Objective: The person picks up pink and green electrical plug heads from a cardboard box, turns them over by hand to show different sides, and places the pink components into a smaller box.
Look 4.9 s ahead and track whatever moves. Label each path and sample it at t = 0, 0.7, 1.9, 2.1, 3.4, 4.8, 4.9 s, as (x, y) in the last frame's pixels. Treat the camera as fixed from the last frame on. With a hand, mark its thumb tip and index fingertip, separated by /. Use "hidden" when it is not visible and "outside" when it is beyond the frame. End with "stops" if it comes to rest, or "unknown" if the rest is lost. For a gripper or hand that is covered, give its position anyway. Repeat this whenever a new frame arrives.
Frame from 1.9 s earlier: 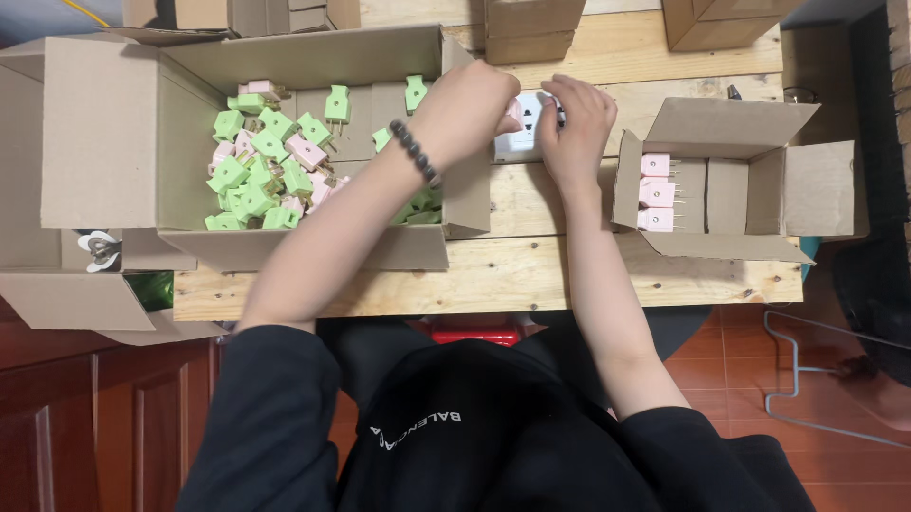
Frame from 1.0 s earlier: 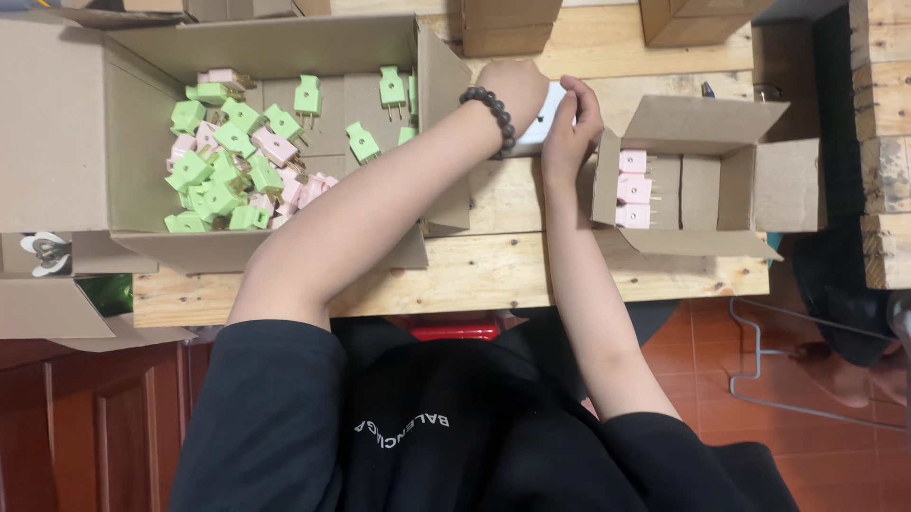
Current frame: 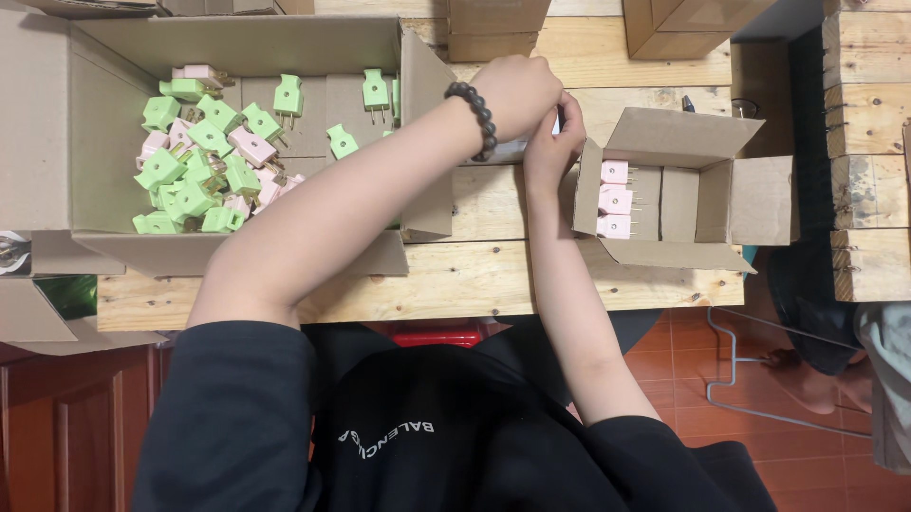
pink plug head: hidden hidden (519, 148) (468, 173) (623, 174) (614, 185) (614, 185)
white power socket block: (510, 138) (496, 118) (501, 130) stops
left hand: (534, 98)/(534, 110) (560, 127)/(557, 134) (525, 164)/(542, 131) (482, 196)/(470, 157) (530, 315)/(535, 287) (304, 228)/(320, 190) (302, 217)/(312, 194)
right hand: (554, 105)/(547, 94) (552, 101)/(543, 91) (521, 127)/(525, 98) (521, 149)/(488, 129) (635, 187)/(650, 173) (450, 193)/(458, 204) (450, 193)/(458, 204)

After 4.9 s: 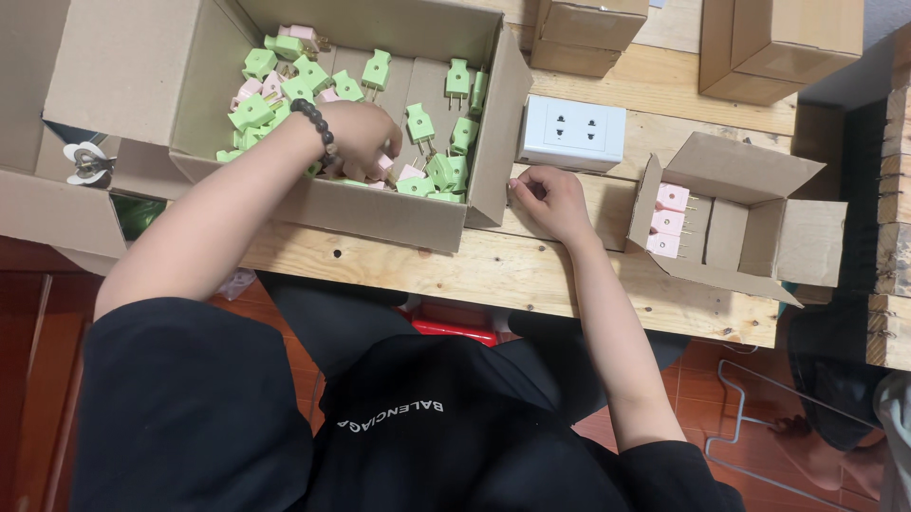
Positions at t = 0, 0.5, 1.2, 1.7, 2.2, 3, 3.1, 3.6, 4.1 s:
pink plug head: hidden (528, 155) (625, 116) (639, 101) (626, 119) (627, 128) (635, 129) (620, 136) (610, 143)
left hand: (379, 176)/(389, 158) (536, 187)/(530, 110) (587, 135)/(609, 77) (603, 121)/(619, 82) (607, 113)/(633, 76) (594, 116)/(619, 73) (598, 127)/(620, 76) (612, 168)/(641, 80) (606, 167)/(623, 90)
right hand: (514, 182)/(518, 194) (551, 244)/(651, 120) (607, 186)/(649, 116) (623, 164)/(673, 97) (590, 181)/(644, 133) (589, 196)/(651, 141) (599, 201)/(662, 135) (592, 205)/(647, 128) (572, 156)/(589, 122)

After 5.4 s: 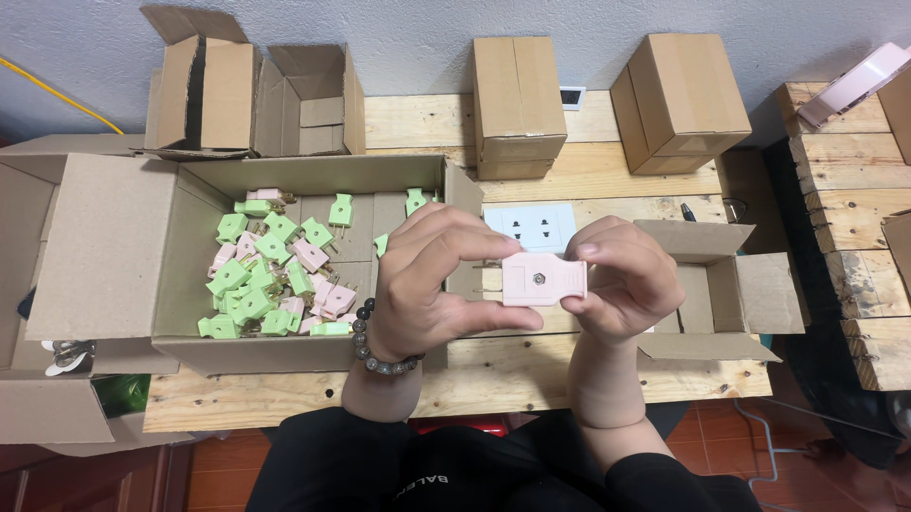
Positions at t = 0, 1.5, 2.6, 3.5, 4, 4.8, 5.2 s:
pink plug head: (542, 279) (547, 277) (565, 268) (547, 280) (548, 267) (566, 259) (559, 260)
left hand: (542, 320)/(513, 248) (546, 274)/(554, 246) (538, 281)/(535, 236) (564, 313)/(540, 251) (558, 299)/(549, 250) (558, 290)/(544, 237) (568, 285)/(565, 228)
right hand: (558, 304)/(581, 255) (530, 297)/(555, 292) (587, 296)/(599, 258) (570, 343)/(551, 235) (537, 324)/(551, 225) (539, 313)/(540, 273) (561, 281)/(566, 270)

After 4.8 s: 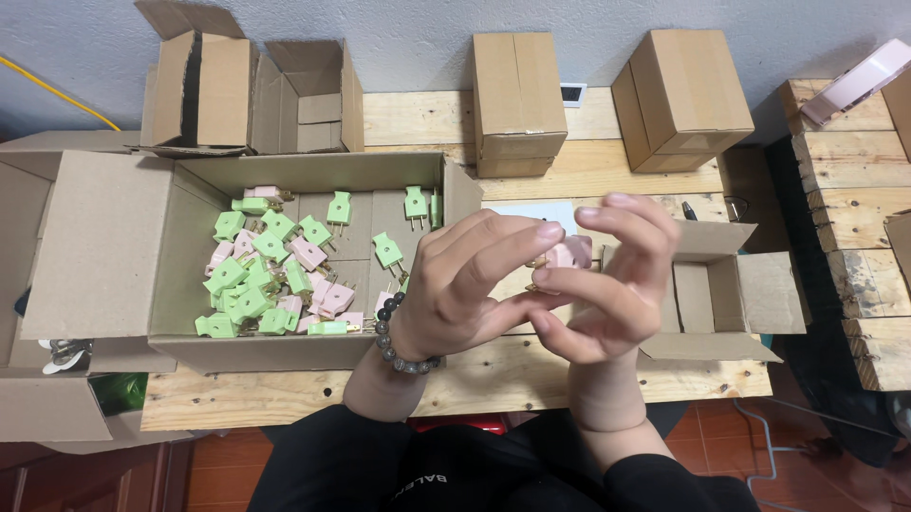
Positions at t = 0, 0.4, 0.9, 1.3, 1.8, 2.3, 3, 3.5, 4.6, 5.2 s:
pink plug head: (567, 257) (560, 258) (574, 249) (527, 246) (554, 276) (569, 255) (557, 278) (563, 300) (557, 274) (561, 220)
white power socket block: (528, 223) (528, 223) (528, 223) (528, 223) (528, 223) (528, 223) (528, 223) (528, 223) (528, 223) (534, 243)
left hand: (558, 289)/(545, 235) (569, 284)/(566, 226) (553, 271)/(551, 218) (520, 277)/(466, 207) (556, 300)/(560, 287) (571, 292)/(569, 263) (560, 325)/(573, 241) (534, 298)/(566, 262) (563, 322)/(561, 239) (562, 235)/(570, 190)
right hand: (539, 312)/(540, 272) (562, 280)/(566, 269) (640, 266)/(702, 224) (562, 258)/(584, 208) (544, 291)/(550, 248) (550, 273)/(562, 230) (524, 299)/(564, 244) (541, 304)/(551, 271) (575, 308)/(582, 257) (540, 235)/(555, 210)

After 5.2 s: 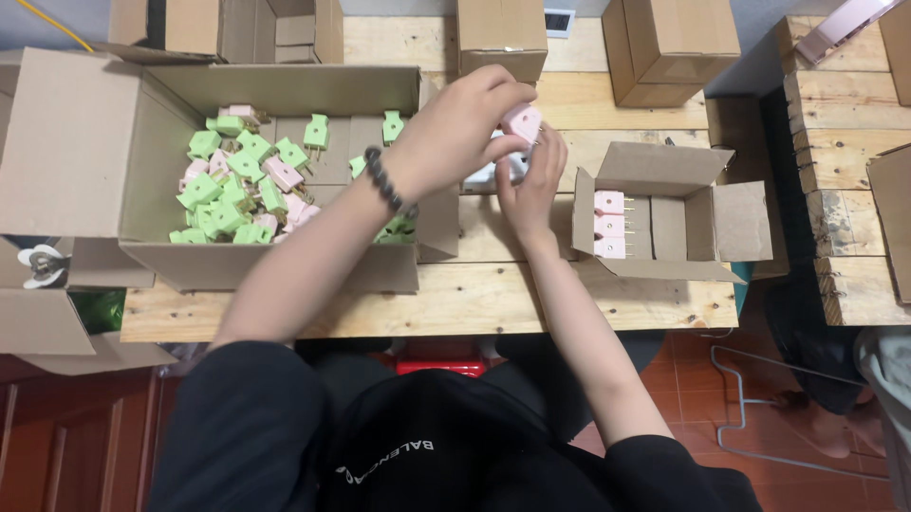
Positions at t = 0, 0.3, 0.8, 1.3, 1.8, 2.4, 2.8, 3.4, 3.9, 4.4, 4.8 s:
pink plug head: (522, 127) (526, 130) (525, 130) (523, 129) (521, 129) hidden hidden hidden hidden (547, 121) (696, 222)
left hand: (523, 143)/(532, 94) (534, 137)/(513, 114) (531, 135)/(531, 144) (527, 148)/(533, 155) (531, 136)/(522, 114) (487, 154)/(471, 137) (498, 134)/(499, 141) (480, 154)/(489, 126) (473, 144)/(473, 136) (558, 148)/(557, 112) (690, 232)/(668, 211)
right hand: (507, 153)/(525, 130) (547, 143)/(549, 121) (543, 142)/(543, 128) (541, 142)/(545, 127) (547, 142)/(538, 127) (545, 141)/(536, 124) (542, 139)/(535, 122) (538, 139)/(532, 121) (540, 140)/(534, 122) stops

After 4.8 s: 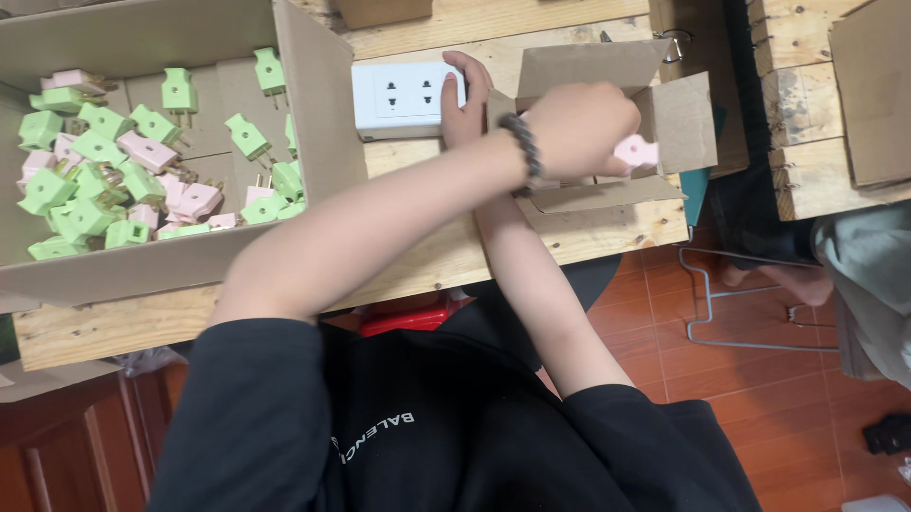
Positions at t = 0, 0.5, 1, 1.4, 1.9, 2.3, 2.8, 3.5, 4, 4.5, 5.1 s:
pink plug head: (636, 152) (632, 166) (627, 178) (616, 185) stops
pink plug head: (199, 201) (199, 201) (199, 201) (199, 201) (199, 201) hidden hidden (328, 142) (332, 117) (399, 146) (377, 126)
left hand: (627, 168)/(600, 148) (610, 154)/(615, 163) (611, 146)/(615, 160) (328, 59)/(343, 64) (192, 149)/(231, 128) (169, 227)/(211, 203) (210, 213)/(212, 204) (265, 137)/(254, 87) (257, 129)/(244, 78) (323, 183)/(307, 101) (279, 150)/(234, 74)
right hand: (453, 76)/(447, 56) (451, 75)/(442, 52) (452, 83)/(443, 62) (455, 86)/(447, 62) (448, 86)/(439, 64) (444, 87)/(436, 66) (443, 89)/(437, 64) (385, 144)/(400, 92) (337, 161)/(364, 90) (413, 209)/(440, 123) (395, 144)/(422, 86)

